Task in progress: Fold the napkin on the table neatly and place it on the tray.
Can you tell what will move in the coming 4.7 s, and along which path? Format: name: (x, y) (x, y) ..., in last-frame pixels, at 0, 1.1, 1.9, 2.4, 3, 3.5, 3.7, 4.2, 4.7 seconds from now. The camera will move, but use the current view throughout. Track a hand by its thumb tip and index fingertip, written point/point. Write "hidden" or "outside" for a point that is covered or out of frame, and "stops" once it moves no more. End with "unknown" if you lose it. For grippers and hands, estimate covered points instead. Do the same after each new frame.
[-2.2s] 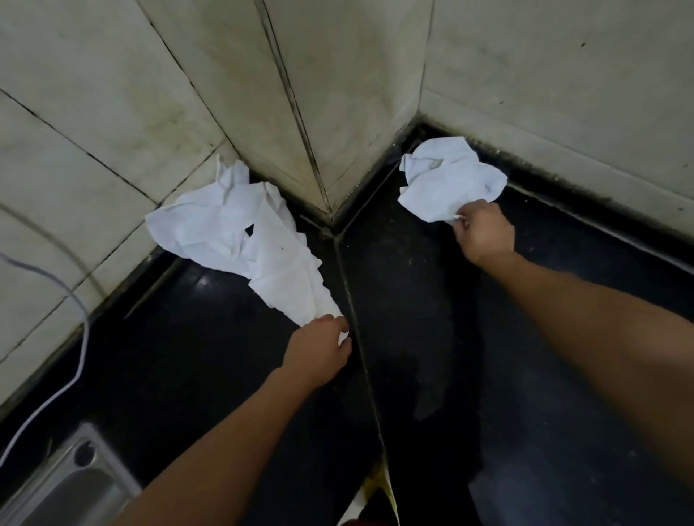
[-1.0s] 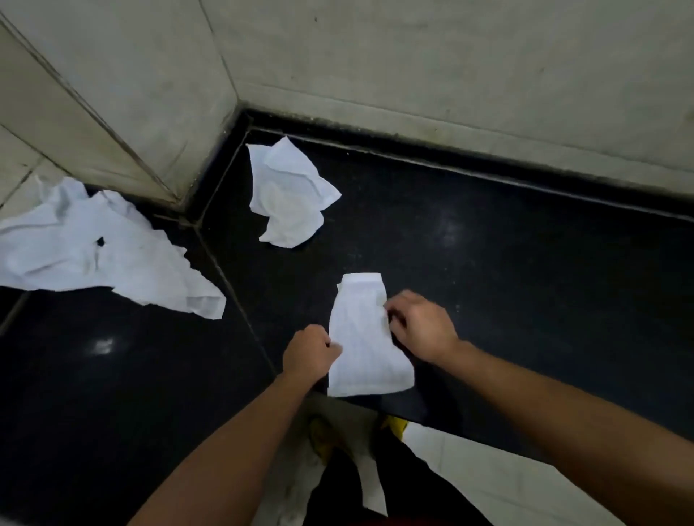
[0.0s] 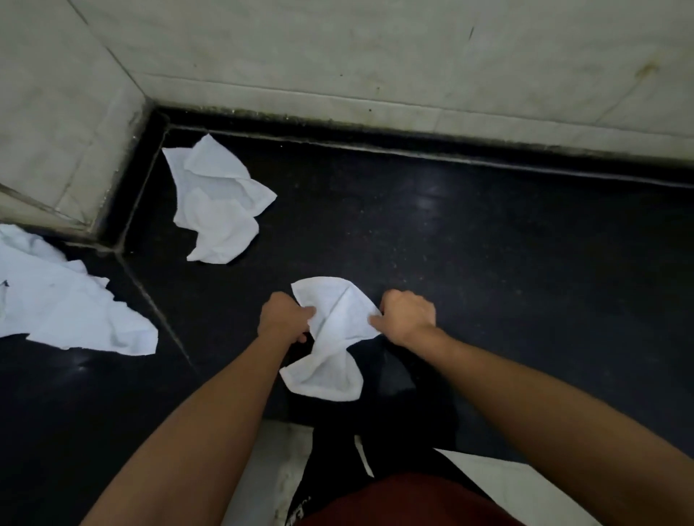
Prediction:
white cloth napkin: (334, 336) (343, 288) (341, 309) (339, 301) (340, 307) (337, 296) stops
left hand: (312, 309)/(301, 317) (291, 296)/(288, 299) (313, 351)/(312, 348) (320, 374)/(325, 364) (284, 330)/(289, 326) (272, 285)/(279, 285) (276, 285)/(278, 281) (302, 328)/(301, 332) (297, 322)/(302, 313)
right hand: (371, 313)/(386, 308) (411, 308)/(399, 305) (410, 349)/(415, 350) (415, 332)/(404, 331) (396, 291)/(401, 293) (378, 254)/(379, 256) (379, 254)/(384, 252) (397, 286)/(402, 277) (389, 280)/(386, 266)

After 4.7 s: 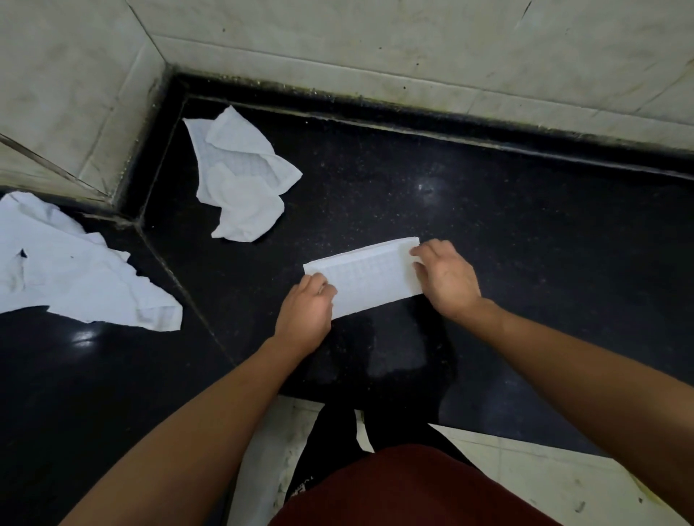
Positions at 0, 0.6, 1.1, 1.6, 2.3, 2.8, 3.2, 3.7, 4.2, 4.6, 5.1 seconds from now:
white cloth napkin: (367, 278) (363, 281) (368, 279) (368, 277) (333, 285) (330, 281) (333, 284) (337, 284) (337, 295) (363, 293) (641, 405)
left hand: (324, 303)/(329, 295) (325, 313)/(317, 271) (325, 317)/(318, 271) (324, 317)/(317, 270) (277, 317)/(270, 295) (267, 321)/(261, 301) (324, 305)/(316, 275) (317, 309)/(310, 267) (267, 312)/(263, 289) (292, 294)/(291, 272) (519, 345)/(521, 320)
right hand: (419, 264)/(415, 250) (407, 273)/(405, 239) (411, 268)/(410, 228) (409, 256)/(424, 256) (337, 277)/(340, 268) (300, 305)/(317, 283) (347, 275)/(338, 261) (369, 295)/(373, 262) (329, 277)/(331, 268) (361, 287)/(363, 266) (658, 381)/(674, 395)

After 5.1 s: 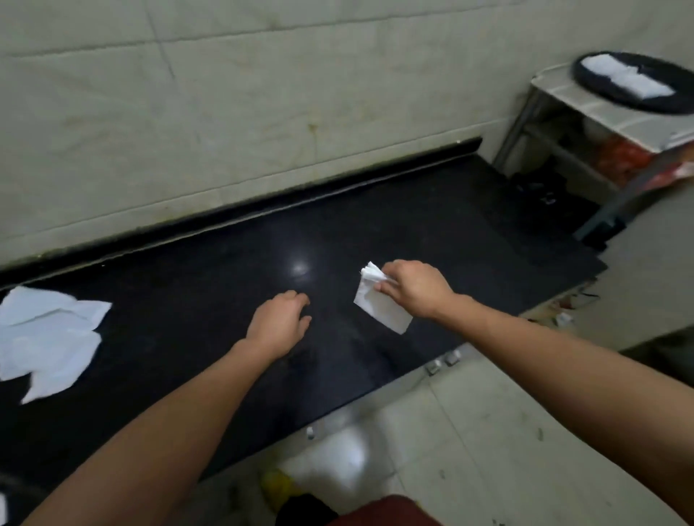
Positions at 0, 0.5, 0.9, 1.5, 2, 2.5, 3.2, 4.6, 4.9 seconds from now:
white cloth napkin: (381, 302) (621, 297) outside outside outside (674, 46) (633, 65) outside outside
left hand: (309, 313)/(307, 298) (543, 286)/(539, 273) (655, 208)/(650, 199) outside outside/(683, 77) (655, 54)/(658, 47) (625, 69)/(621, 63) (675, 101)/(661, 97) (678, 162)/(658, 161)
right hand: (375, 283)/(391, 285) (647, 276)/(650, 281) outside outside outside (676, 22)/(665, 27) (615, 49)/(609, 52) outside/(692, 59) outside/(686, 112)

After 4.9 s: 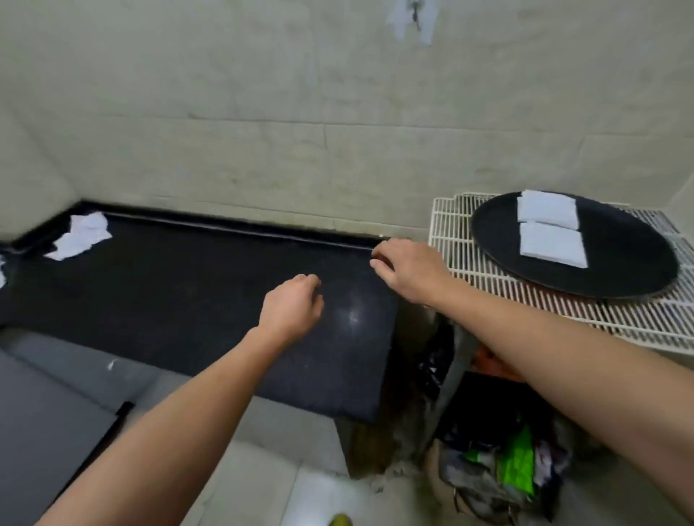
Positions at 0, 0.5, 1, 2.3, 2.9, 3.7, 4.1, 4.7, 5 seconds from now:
white cloth napkin: (72, 245) (72, 245) (72, 245) (72, 245) (55, 242) (112, 276) (104, 270) (100, 292) (104, 296)
left hand: (319, 293)/(317, 285) (37, 340)/(42, 335) outside outside/(2, 264) (20, 266)/(25, 267) (76, 279)/(77, 280) (66, 267)/(63, 268) (75, 273)/(74, 276) (84, 273)/(87, 270)
right hand: (371, 256)/(372, 251) (119, 302)/(132, 299) outside (54, 244)/(65, 242) (60, 238)/(61, 237) (116, 283)/(117, 283) (120, 277)/(122, 279) (121, 268)/(132, 265) (122, 276)/(129, 270)

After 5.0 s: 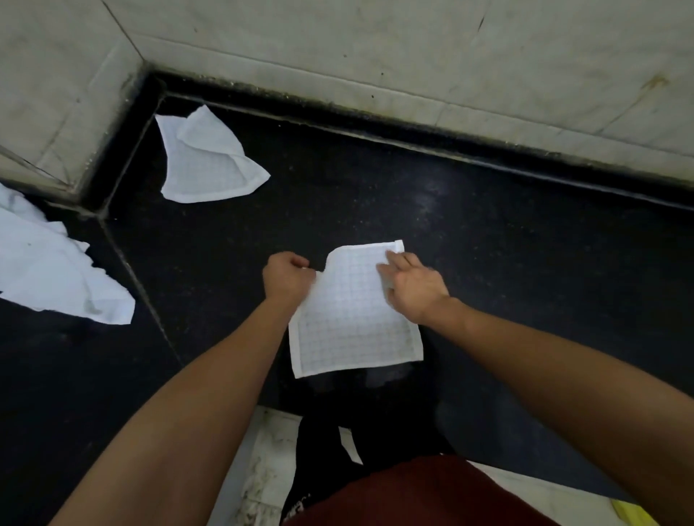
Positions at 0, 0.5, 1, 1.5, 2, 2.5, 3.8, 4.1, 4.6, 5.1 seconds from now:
white cloth napkin: (355, 311) (347, 302) (349, 307) (355, 314) (353, 298) (355, 297) (352, 302) (352, 301) (323, 303) (316, 300)
left hand: (307, 273)/(305, 263) (316, 333)/(317, 329) (304, 385)/(314, 370) (302, 354)/(307, 348) (295, 278)/(295, 275) (299, 277)/(292, 267) (303, 328)/(305, 303) (304, 327)/(306, 297) (262, 314)/(257, 289) (232, 332)/(227, 310)
right hand: (391, 284)/(382, 260) (387, 319)/(387, 313) (424, 386)/(412, 363) (411, 343)/(409, 341) (401, 274)/(407, 279) (411, 271)/(423, 264) (404, 298)/(418, 289) (403, 299)/(410, 302) (339, 297)/(345, 280) (281, 322)/(292, 302)

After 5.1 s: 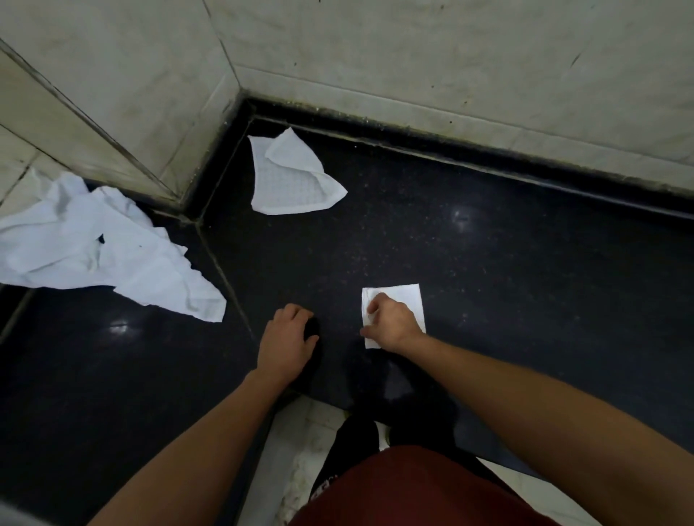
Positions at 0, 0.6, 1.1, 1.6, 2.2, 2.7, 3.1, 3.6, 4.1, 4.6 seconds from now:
white cloth napkin: (393, 310) (392, 314) (395, 314) (394, 324) (574, 368) outside outside outside hidden outside
left hand: (316, 336)/(310, 314) (372, 337)/(373, 297) (368, 341)/(375, 303) (313, 329)/(318, 307) (460, 310)/(464, 294) outside outside outside outside outside
right hand: (361, 329)/(370, 311) (414, 309)/(404, 282) (424, 328)/(427, 327) (388, 307)/(388, 298) (572, 350)/(593, 349) outside outside outside unknown

